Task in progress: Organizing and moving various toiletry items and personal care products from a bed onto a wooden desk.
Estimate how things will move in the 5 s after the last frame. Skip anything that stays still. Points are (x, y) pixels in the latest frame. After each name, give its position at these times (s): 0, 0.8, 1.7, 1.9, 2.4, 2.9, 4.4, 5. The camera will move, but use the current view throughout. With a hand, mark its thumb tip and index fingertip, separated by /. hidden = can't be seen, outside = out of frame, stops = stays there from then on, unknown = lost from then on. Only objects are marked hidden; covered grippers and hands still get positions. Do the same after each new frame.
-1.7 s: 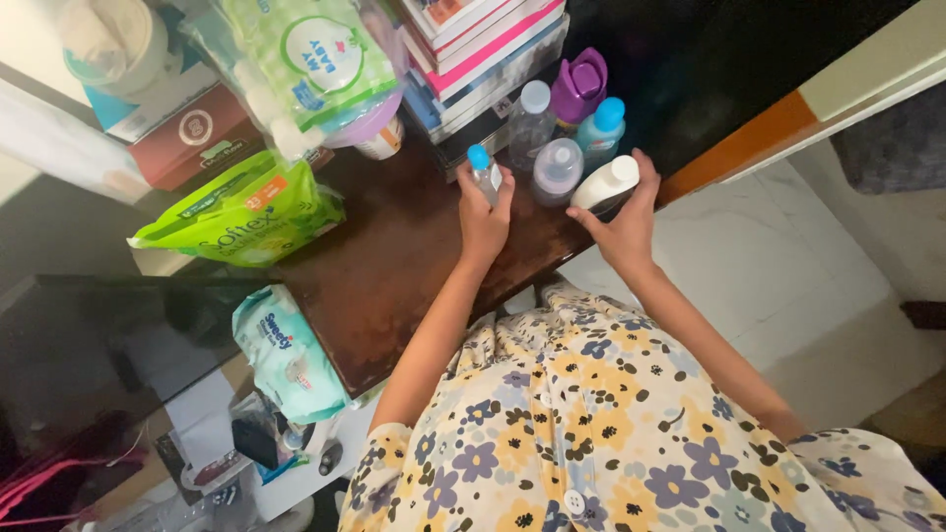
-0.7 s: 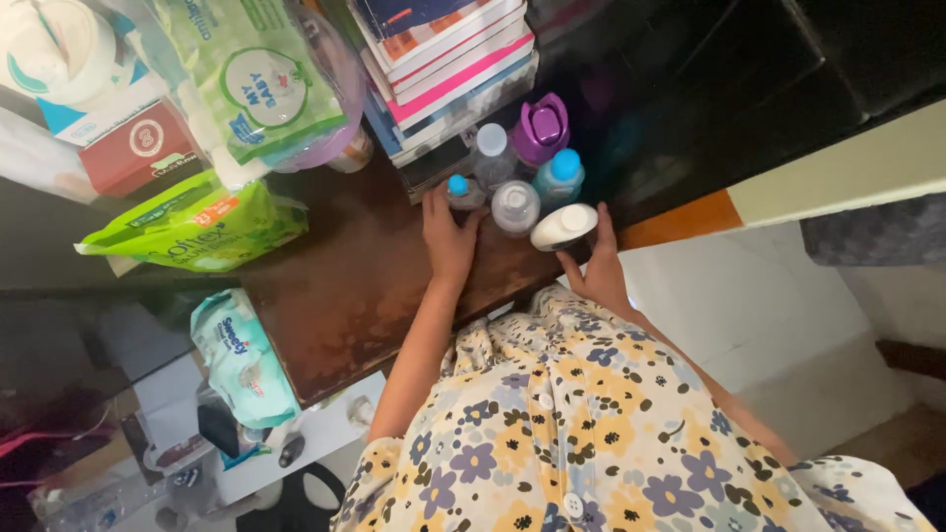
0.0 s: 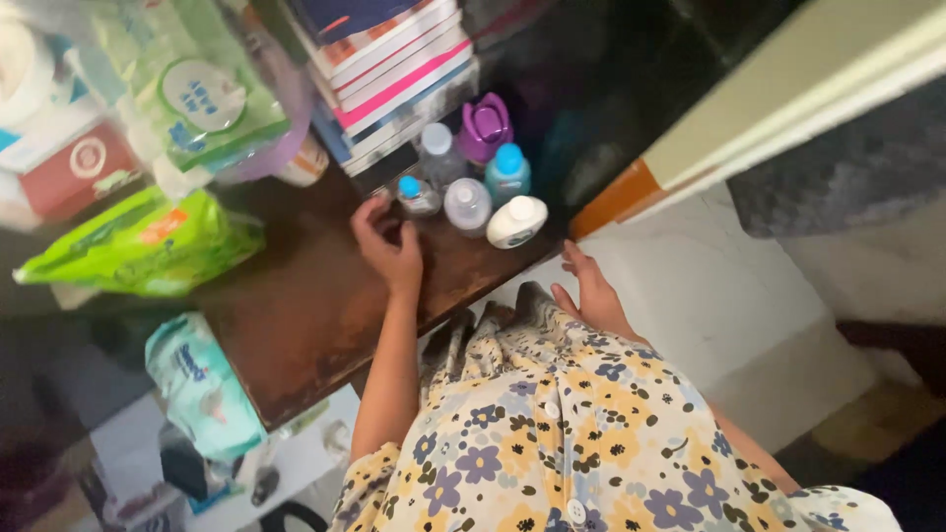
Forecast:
left hand: (409, 221)/(379, 200) outside outside outside outside outside outside outside
right hand: (553, 287)/(572, 240) (591, 511)/(597, 506) outside outside outside outside outside outside

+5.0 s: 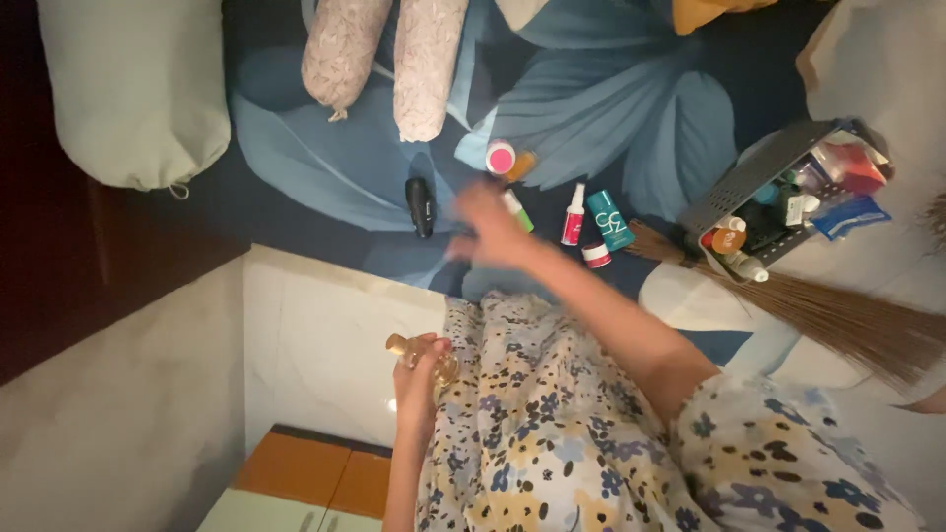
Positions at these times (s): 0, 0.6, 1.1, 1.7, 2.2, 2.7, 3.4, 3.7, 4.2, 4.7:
glass bottle with gold cap: (426, 359) (440, 373) (449, 382) (446, 382) (454, 382) (457, 388) (398, 508) outside outside outside
pink and white bottle: (501, 158) (424, 315) (439, 345) (439, 346) (444, 346) (443, 349) (371, 479) outside outside outside
small green bottle with white cap: (519, 213) (519, 213) (519, 213) (502, 210) (542, 236) (583, 264) (455, 335) outside outside outside
red spray bottle with white nozzle: (573, 217) (573, 217) (573, 217) (573, 217) (568, 210) (572, 257) (430, 314) (387, 520) outside outside
small red and white jar: (596, 256) (596, 256) (596, 256) (596, 256) hidden hidden hidden outside outside outside
left hand: (438, 345)/(436, 333) (454, 386)/(451, 359) (461, 390)/(456, 367) (461, 388)/(457, 364) (474, 393)/(461, 364) (473, 402)/(462, 370) (427, 507)/(402, 487) outside outside outside
right hand: (457, 257)/(452, 216) (421, 303)/(416, 296) (428, 295)/(425, 293) (502, 221)/(509, 204) (556, 216)/(578, 206) (559, 265)/(578, 249) (432, 330)/(428, 305) (393, 531)/(371, 510) outside outside

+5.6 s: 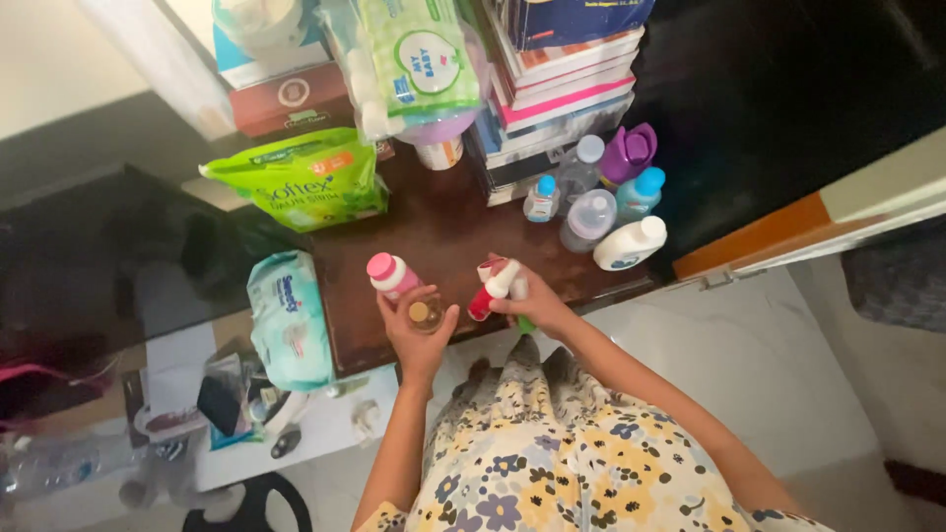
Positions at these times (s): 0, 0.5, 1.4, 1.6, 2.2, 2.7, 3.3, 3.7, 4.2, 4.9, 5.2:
glass bottle with gold cap: (423, 312) (428, 267) (411, 271) (413, 269) (407, 266) (405, 265) (405, 266) (407, 266) (408, 266) (424, 309) (436, 288)
pink and white bottle: (392, 275) (417, 236) (409, 237) (413, 238) (411, 234) (410, 232) (410, 234) (410, 234) (411, 234) (479, 274) (548, 288)
small green bottle with white cap: (522, 306) (532, 324) (523, 276) (511, 274) (555, 255) (538, 241) (517, 277) (504, 278) (554, 265) (542, 256) (542, 256)
red spray bottle with white nozzle: (492, 291) (511, 321) (502, 268) (493, 264) (540, 237) (526, 220) (533, 218) stops
small red and white jar: (491, 269) (496, 277) (520, 240) (516, 239) (529, 238) stops
left hand: (456, 305)/(432, 290) (462, 276)/(443, 256) (452, 278)/(435, 258) (453, 278)/(436, 258) (449, 277)/(432, 259) (448, 275)/(430, 257) (448, 276)/(431, 258) (449, 278)/(431, 258) (450, 277)/(433, 260) (447, 346)/(458, 317) (464, 339)/(470, 315)
right hand: (493, 306)/(491, 268) (502, 341)/(509, 310) (483, 278)/(502, 248) (475, 270)/(496, 236) (512, 245)/(539, 226) (515, 228)/(538, 208) (502, 257)/(519, 245) (492, 271)/(497, 244) (531, 268)/(553, 247) (471, 295)/(495, 254) (521, 303)/(552, 273)

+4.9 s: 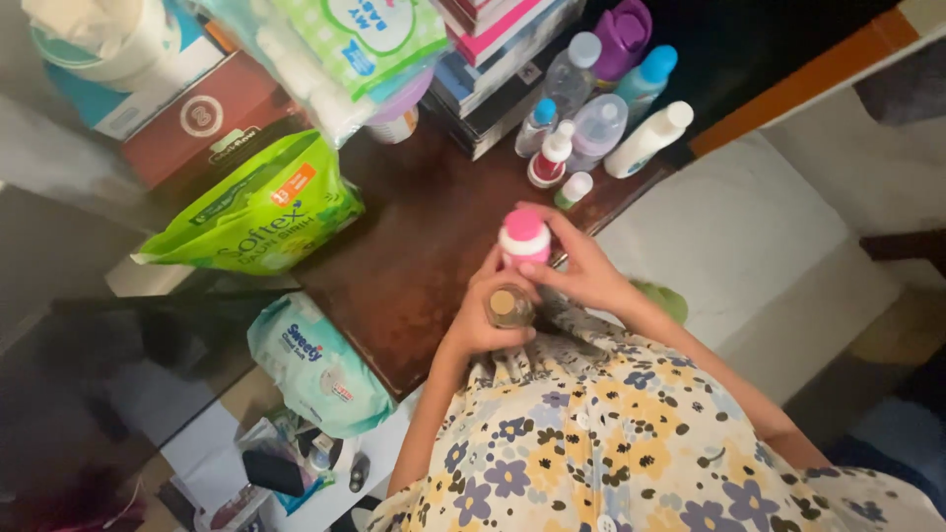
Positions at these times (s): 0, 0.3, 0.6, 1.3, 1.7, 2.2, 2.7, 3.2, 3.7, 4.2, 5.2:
glass bottle with gold cap: (507, 306) (513, 281) (508, 240) (504, 159) (513, 159) (552, 124) stops
pink and white bottle: (525, 238) (600, 221) (614, 192) (620, 162) stops
left hand: (525, 328)/(523, 293) (545, 314)/(539, 286) (544, 254)/(518, 228) (531, 178)/(493, 140) (527, 186)/(492, 152) (675, 336)/(683, 322) outside outside outside outside outside
right hand: (530, 264)/(536, 210) (580, 249)/(599, 204) (596, 209)/(628, 169) (593, 221)/(630, 186) (594, 241)/(624, 204) (705, 372)/(711, 359) outside outside outside outside outside

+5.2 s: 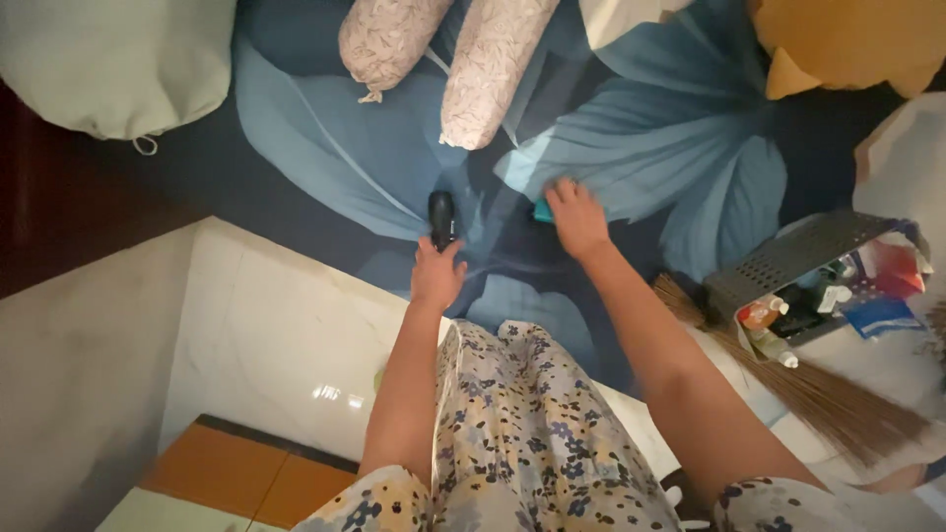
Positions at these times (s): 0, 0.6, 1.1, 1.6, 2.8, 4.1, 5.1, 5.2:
teal sunscreen tube: (545, 211) (549, 300) (438, 445) outside outside outside outside outside
small amber bottle with black cap: hidden (522, 296) (410, 493) outside outside outside outside outside
black roll-on deodorant: (440, 220) (445, 312) outside outside outside hidden outside outside
left hand: (463, 266)/(458, 239) (452, 337)/(449, 328) outside outside outside outside outside outside
right hand: (558, 213)/(548, 187) (521, 303)/(514, 298) (407, 498)/(407, 492) outside outside outside outside outside

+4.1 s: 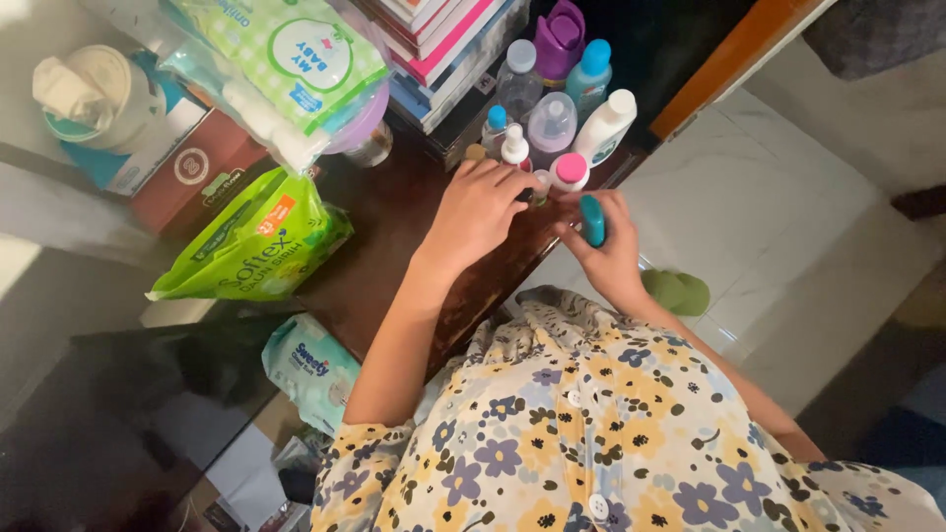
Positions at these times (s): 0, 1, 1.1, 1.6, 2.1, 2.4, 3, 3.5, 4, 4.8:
teal sunscreen tube: (591, 220) (582, 235) (574, 228) (515, 213) (487, 217) (429, 187) (425, 147) (445, 148) stops
small amber bottle with black cap: (523, 192) (506, 180) (506, 180) (506, 180) (506, 180) (506, 180) (506, 180) (506, 180) (506, 180) hidden
black roll-on deodorant: hidden (500, 201) (495, 202) (485, 206) (439, 238) (444, 254) (450, 245) (502, 212) (520, 201) hidden
left hand: (524, 209)/(533, 186) (509, 213)/(504, 176) (503, 214)/(497, 177) (492, 221)/(489, 181) (452, 246)/(439, 211) (450, 264)/(441, 233) (462, 257)/(441, 225) (513, 228)/(497, 192) (533, 217)/(515, 183) (893, 475)/(939, 472)
right hand: (559, 227)/(570, 200) (581, 252)/(592, 225) (572, 241)/(582, 218) (536, 223)/(515, 202) (505, 218)/(486, 202) (450, 177)/(424, 174) (439, 157)/(436, 151) (521, 172)/(515, 150) (634, 268)/(635, 257) (868, 519)/(885, 507)

